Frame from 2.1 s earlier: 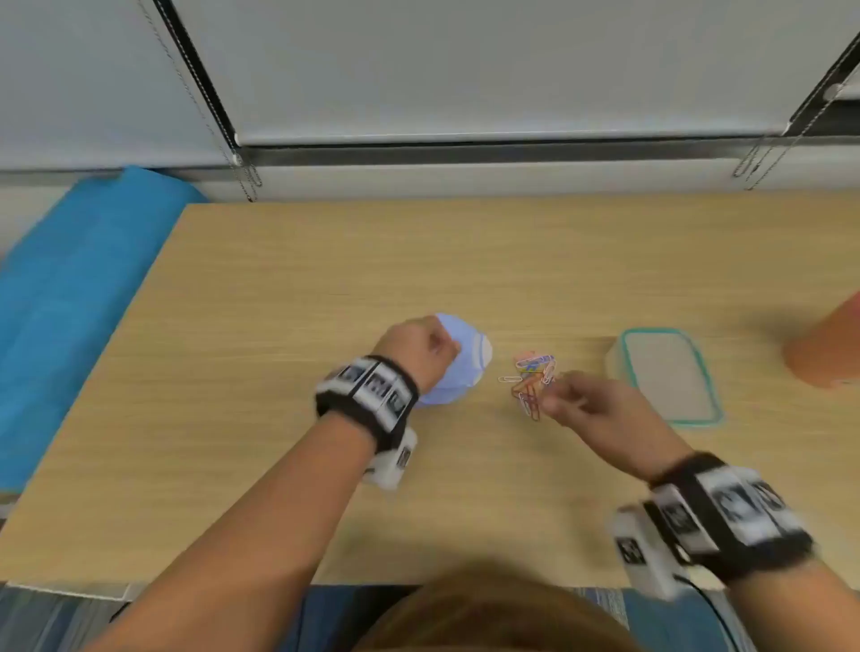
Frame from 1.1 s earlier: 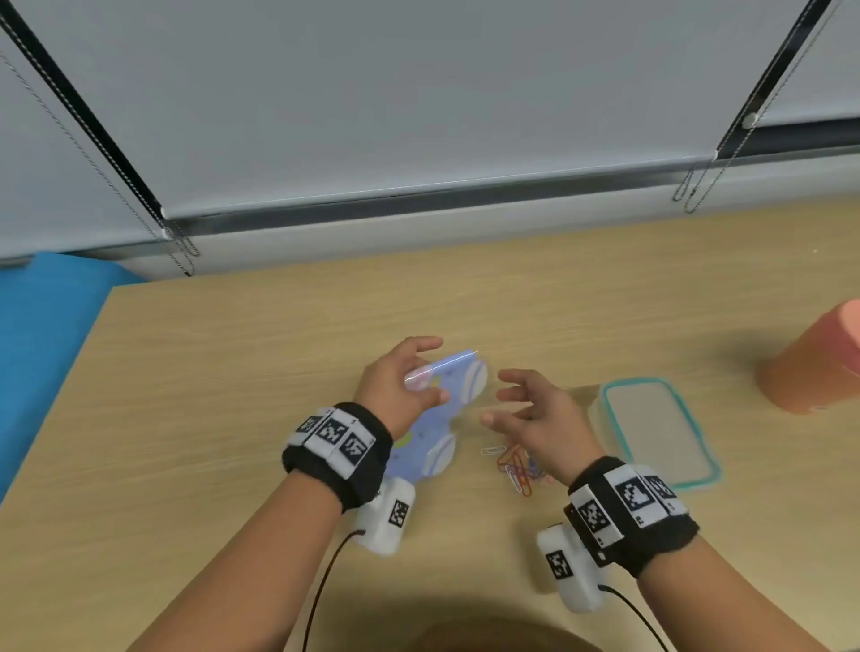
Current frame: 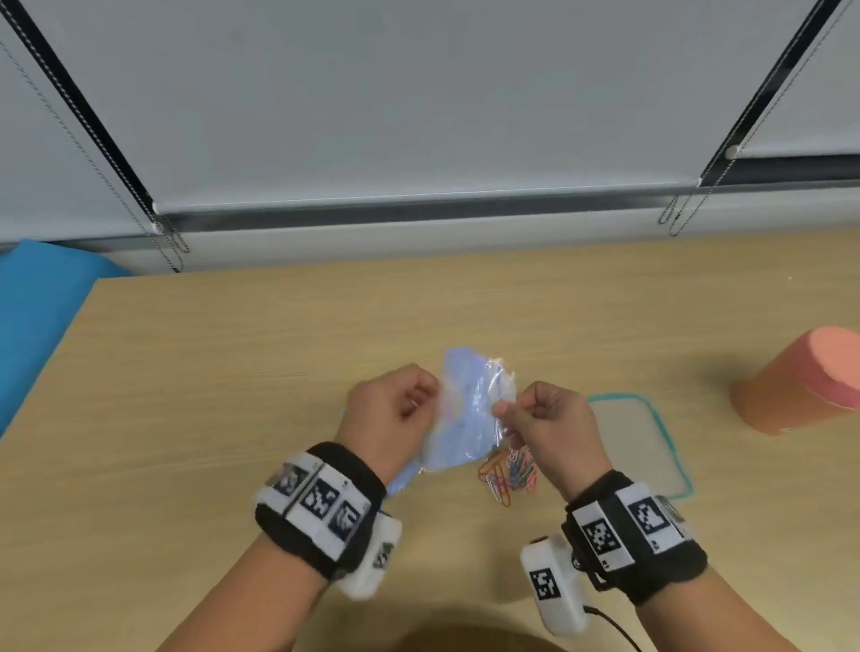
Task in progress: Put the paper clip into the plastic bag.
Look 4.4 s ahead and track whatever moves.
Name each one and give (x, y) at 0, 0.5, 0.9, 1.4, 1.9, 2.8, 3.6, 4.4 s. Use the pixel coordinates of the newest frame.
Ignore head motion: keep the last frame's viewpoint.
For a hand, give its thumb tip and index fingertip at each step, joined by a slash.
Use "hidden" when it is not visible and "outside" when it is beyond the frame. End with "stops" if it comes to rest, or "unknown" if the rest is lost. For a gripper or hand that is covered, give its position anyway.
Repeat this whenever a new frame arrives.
blue printed plastic zip bag: (470, 407) (484, 406) (486, 412) (474, 371) (471, 439) (444, 441) (480, 430) (448, 418)
bunch of colored paper clips: (507, 473) (507, 473) (507, 473) (507, 473) (507, 473) (494, 455) (520, 461) (498, 447)
left hand: (440, 397)/(442, 398) (492, 391)/(491, 401) (476, 411)/(488, 404) (464, 396)/(471, 391) (482, 470)/(482, 409) (453, 470)/(442, 410) (496, 468)/(469, 398) (469, 449)/(429, 386)
right hand: (494, 403)/(511, 420) (471, 420)/(487, 432) (475, 420)/(493, 421) (493, 412)/(454, 393) (503, 440)/(452, 412) (502, 472)/(502, 456) (521, 376)/(525, 389) (515, 488)/(532, 466)

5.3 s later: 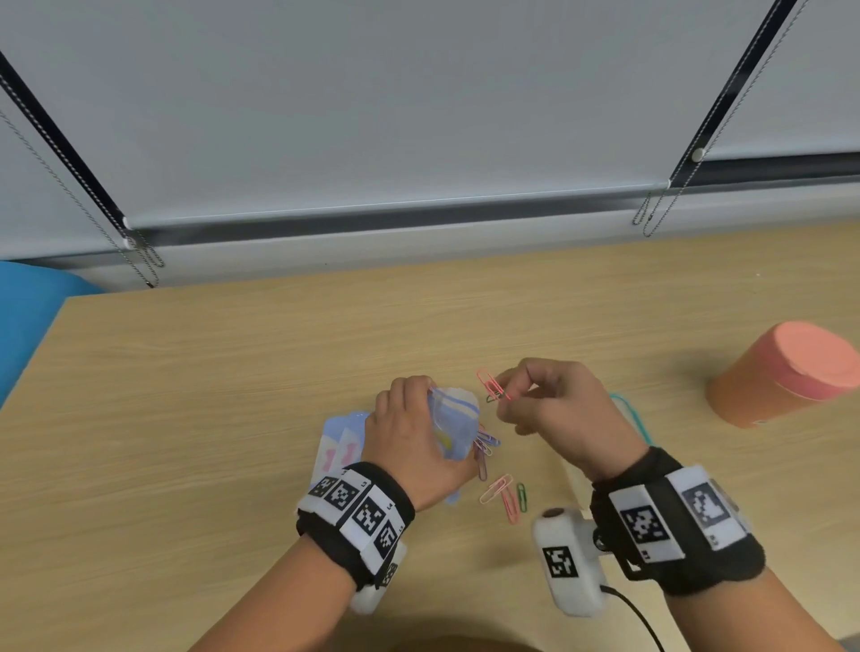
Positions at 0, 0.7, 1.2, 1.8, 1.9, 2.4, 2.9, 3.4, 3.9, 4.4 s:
blue printed plastic zip bag: (454, 422) (451, 423) (435, 426) (441, 433) (440, 433) (440, 435) (430, 422) (431, 429) (456, 427) (420, 429)
bunch of colored paper clips: (494, 450) (488, 443) (488, 443) (488, 443) (488, 443) (482, 445) (475, 444) (471, 442) (464, 389) (452, 448)
left hand: (472, 458)/(435, 389) (471, 458)/(429, 393) (449, 461)/(415, 396) (453, 466)/(423, 401) (451, 467)/(422, 401) (453, 468)/(421, 403) (451, 453)/(408, 392) (448, 459)/(409, 398) (474, 460)/(432, 396) (441, 460)/(398, 395)
right hand: (502, 411)/(511, 411) (520, 424)/(497, 413) (525, 521)/(504, 519) (530, 531)/(512, 528) (524, 560)/(505, 560) (489, 447)/(499, 456) (479, 363)/(477, 364) (488, 446)/(489, 446) (457, 379)/(468, 391) (477, 417)/(473, 395)

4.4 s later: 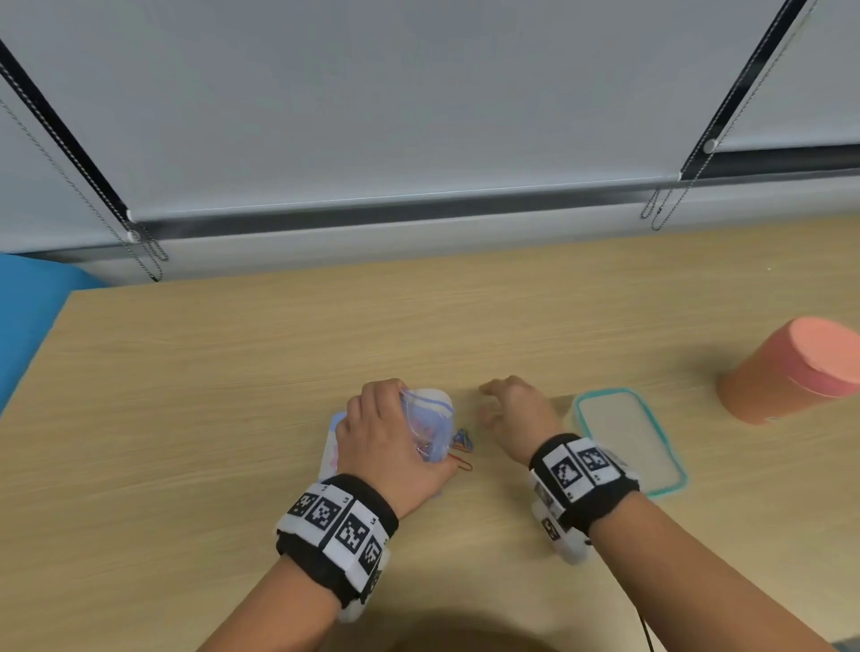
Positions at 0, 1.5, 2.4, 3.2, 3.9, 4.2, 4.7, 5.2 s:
blue printed plastic zip bag: (429, 425) (429, 413) (402, 415) (396, 418) (373, 407) (387, 402) (381, 407) (397, 400)
bunch of colored paper clips: (461, 448) (461, 448) (435, 437) (432, 435) (370, 403) (381, 402) (376, 407) (392, 402)
left hand: (450, 457)/(406, 390) (449, 446)/(406, 380) (424, 446)/(380, 381) (416, 446)/(370, 382) (395, 427)/(347, 365) (409, 428)/(364, 367) (402, 431)/(357, 369) (416, 433)/(373, 368)
right hand: (486, 412)/(481, 391) (470, 368)/(461, 357) (464, 446)/(459, 439) (449, 425)/(434, 429) (432, 430)/(427, 426) (440, 427)/(434, 416) (443, 427)/(450, 428) (449, 409)/(450, 413)

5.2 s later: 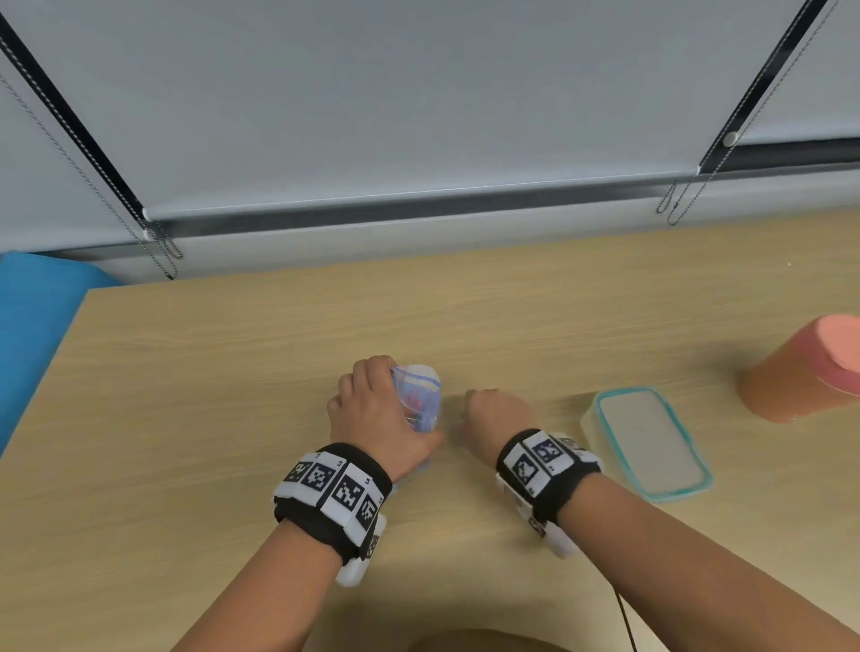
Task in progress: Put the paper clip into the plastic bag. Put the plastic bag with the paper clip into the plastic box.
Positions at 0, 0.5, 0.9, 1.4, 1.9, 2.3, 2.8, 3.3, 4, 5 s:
blue printed plastic zip bag: (418, 399) (435, 398) (445, 403) (464, 430) (470, 439) (477, 438) (488, 429) (493, 441) (492, 430) (490, 439)
bunch of colored paper clips: (415, 402) (432, 416) (446, 428) (467, 446) (478, 451) (476, 447) (495, 439) (499, 451) (495, 440) (494, 450)
left hand: (437, 432)/(393, 367) (461, 428)/(411, 363) (470, 415)/(429, 360) (448, 412)/(454, 405) (472, 413)/(466, 410) (482, 413)/(481, 415) (466, 409)/(469, 412) (478, 416)/(478, 421) (474, 411)/(474, 411) (472, 412)/(454, 426)
right hand: (468, 408)/(468, 411) (454, 351)/(448, 358) (474, 396)/(476, 407) (488, 403)/(497, 408) (493, 402)/(494, 412) (490, 410)/(492, 418) (517, 401)/(518, 410) (505, 413)/(512, 423) (502, 413)/(506, 419) (496, 413)/(528, 430)

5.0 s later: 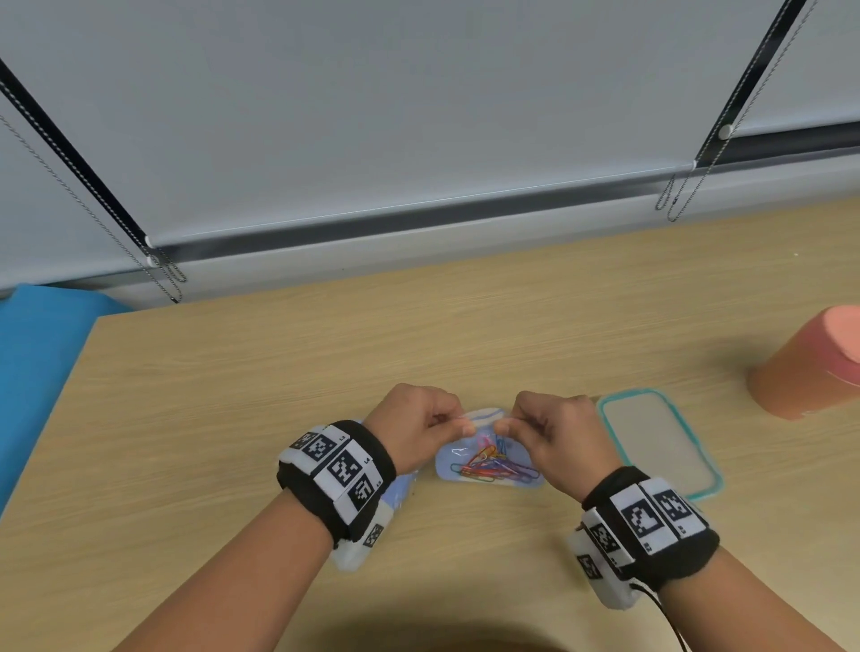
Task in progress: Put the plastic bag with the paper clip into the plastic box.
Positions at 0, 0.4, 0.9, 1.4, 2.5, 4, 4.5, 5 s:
blue printed plastic zip bag: (486, 452) (482, 420) (425, 411) stops
blue printed plastic zip bag: (399, 485) (399, 485) (399, 485) (399, 485) (372, 493) (573, 495) (564, 492) (572, 509)
bunch of colored paper clips: (490, 464) (486, 427) (430, 419) stops
clear plastic box: (654, 444) (654, 444) (555, 451) (545, 463) (519, 476) (531, 498) stops
clear box lid with teal rim: (660, 442) (660, 442) (556, 446) (550, 460) (521, 472) (645, 427) (611, 487) (592, 465)
left hand: (471, 424)/(454, 439) (451, 393)/(442, 406) (529, 446)/(504, 436) (515, 459)/(465, 458) (419, 441)/(378, 392) (495, 448)/(507, 430) (493, 459)/(497, 441) (486, 458)/(496, 428)
right hand: (496, 423)/(528, 440) (642, 419)/(669, 383) (561, 436)/(575, 425) (556, 423)/(595, 394) (548, 463)/(577, 395) (580, 466)/(608, 339) (558, 547)/(552, 403) (548, 526)/(545, 392)

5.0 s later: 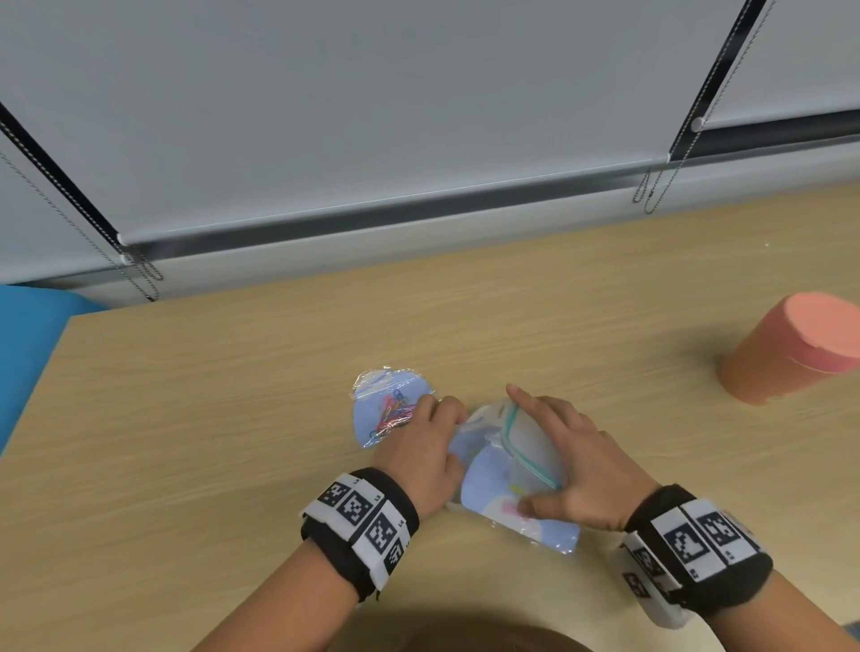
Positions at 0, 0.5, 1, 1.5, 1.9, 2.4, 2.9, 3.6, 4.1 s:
blue printed plastic zip bag: (508, 488) (506, 495) (484, 450) (480, 451) (471, 484) (466, 504) hidden hidden hidden
clear plastic box: (492, 480) (492, 480) (492, 480) (492, 480) (492, 480) (492, 480) (470, 491) (461, 486) (477, 482)
clear box lid with teal rim: (532, 446) (525, 451) (548, 406) (562, 399) (509, 463) (508, 475) (479, 479) (467, 478) (484, 474)
left hand: (457, 449)/(467, 418) (488, 476)/(477, 458) (451, 434)/(443, 437) (439, 460)/(438, 419) (448, 465)/(470, 432) (456, 457)/(460, 463) (430, 456)/(449, 472) (453, 465)/(430, 446) (448, 459)/(438, 449)
right hand: (515, 513)/(513, 382) (518, 515)/(508, 393) (524, 467)/(527, 348) (536, 462)/(544, 333) (508, 535)/(473, 401) (507, 554)/(479, 415) (483, 555)/(457, 413) (479, 534)/(457, 426) (491, 451)/(498, 394)

